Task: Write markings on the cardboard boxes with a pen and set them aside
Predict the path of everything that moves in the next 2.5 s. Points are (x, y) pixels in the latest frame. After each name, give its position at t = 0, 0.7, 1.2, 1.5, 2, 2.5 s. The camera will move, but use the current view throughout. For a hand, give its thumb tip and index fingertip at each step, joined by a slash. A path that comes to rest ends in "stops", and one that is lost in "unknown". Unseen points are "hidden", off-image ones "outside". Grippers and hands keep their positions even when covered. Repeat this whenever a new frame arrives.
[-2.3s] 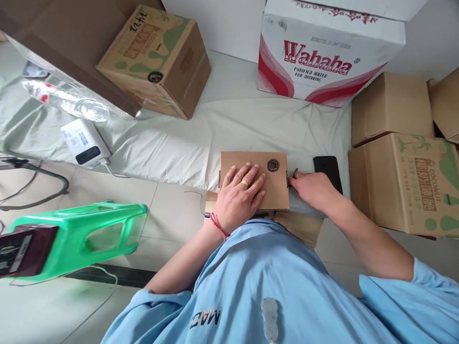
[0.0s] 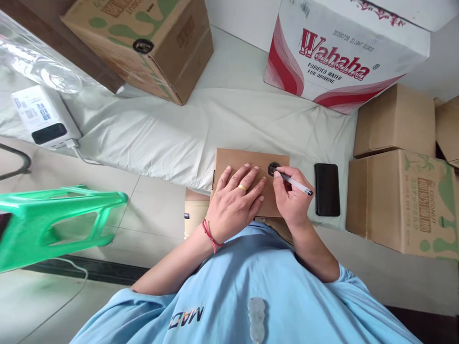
pen with dark tip: (293, 182) (295, 181) (300, 185) (299, 191) (291, 193) (313, 184)
right hand: (277, 173)/(275, 172) (281, 170)/(279, 170) (288, 175)/(287, 176) (287, 180)/(286, 182) (278, 179)/(276, 183) (308, 175)/(303, 168)

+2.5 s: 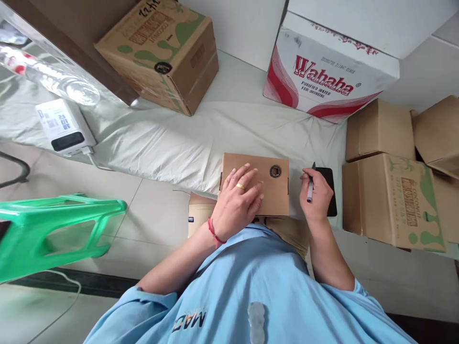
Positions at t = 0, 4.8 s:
left hand: (260, 194)/(264, 185) (174, 155)/(181, 157)
right hand: (306, 177)/(301, 171) (260, 164)/(263, 151)

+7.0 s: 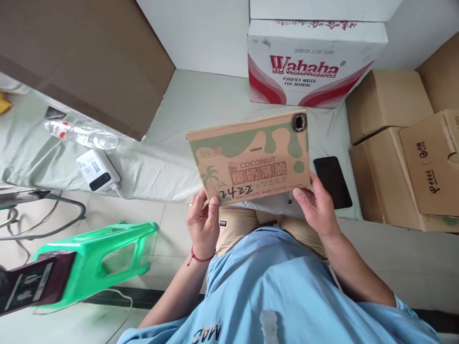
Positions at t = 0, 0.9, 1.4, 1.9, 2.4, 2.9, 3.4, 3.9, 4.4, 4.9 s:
coconut-print carton marked 2422: (250, 159) (237, 147) (227, 157) (240, 162) (254, 165) (267, 154) (234, 162) (212, 158) (233, 166) (258, 161)
left hand: (215, 197)/(216, 188) (177, 193)/(185, 192) (168, 203)/(169, 197) (167, 208)/(184, 199) (192, 214)/(191, 189) (232, 236)/(226, 201) (201, 205)/(183, 177) (179, 203)/(166, 180) (191, 202)/(192, 193) (227, 249)/(220, 220)
right hand: (294, 190)/(298, 169) (286, 210)/(286, 191) (282, 206)/(280, 182) (290, 199)/(290, 177) (307, 187)/(314, 162) (316, 170)/(313, 167) (292, 201)/(293, 174) (271, 214)/(265, 199) (282, 202)/(281, 179) (314, 189)/(316, 165)

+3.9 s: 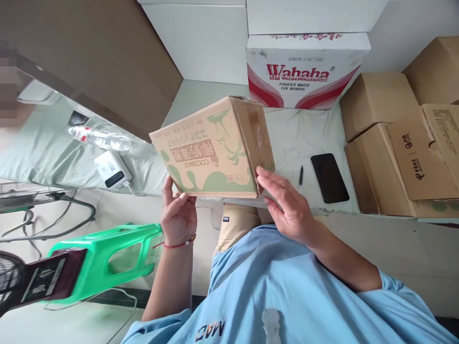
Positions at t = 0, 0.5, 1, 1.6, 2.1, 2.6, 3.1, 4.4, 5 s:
coconut-print carton marked 2422: (215, 150) (234, 161) (256, 153) (237, 166) (242, 167) (241, 173) stops
pen with dark tip: (301, 179) (301, 179) (301, 179) (301, 179) (301, 179) (301, 179) (294, 175) (277, 121) (286, 127)
left hand: (186, 194)/(175, 173) (196, 195)/(197, 188) (229, 231)/(223, 202) (178, 211)/(168, 178) (206, 181)/(208, 185) (240, 192)/(242, 177) (278, 203)/(275, 168) unknown
right hand: (269, 200)/(260, 178) (280, 194)/(279, 173) (309, 180)/(311, 159) (295, 196)/(299, 160) (289, 183)/(281, 174) (309, 184)/(299, 179) (303, 182)/(299, 180) (286, 137)/(284, 140) (286, 137)/(283, 141)

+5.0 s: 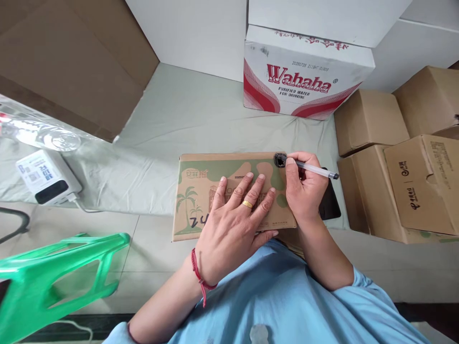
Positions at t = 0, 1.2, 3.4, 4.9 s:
pen with dark tip: (311, 168) (322, 175) (289, 185) (289, 185)
black smartphone: (330, 201) (330, 201) (320, 192) (298, 188)
left hand: (277, 227)/(275, 190) (278, 228)/(274, 191) (203, 207)/(184, 184) (214, 201)/(196, 181)
right hand: (291, 158)/(286, 160) (302, 165)/(299, 168) (317, 202)/(335, 189) (275, 209)/(311, 181)

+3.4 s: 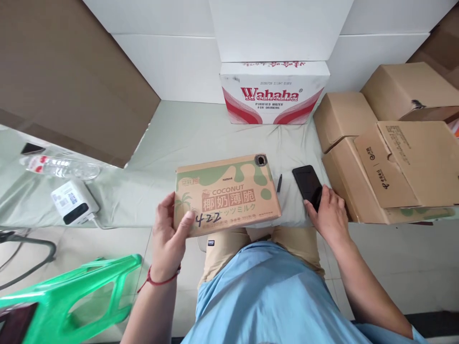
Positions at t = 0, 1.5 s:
black smartphone: (309, 188) (267, 181)
left hand: (193, 210)/(178, 194) (202, 204)/(188, 190)
right hand: (307, 199)/(324, 184) (253, 203)/(279, 174)

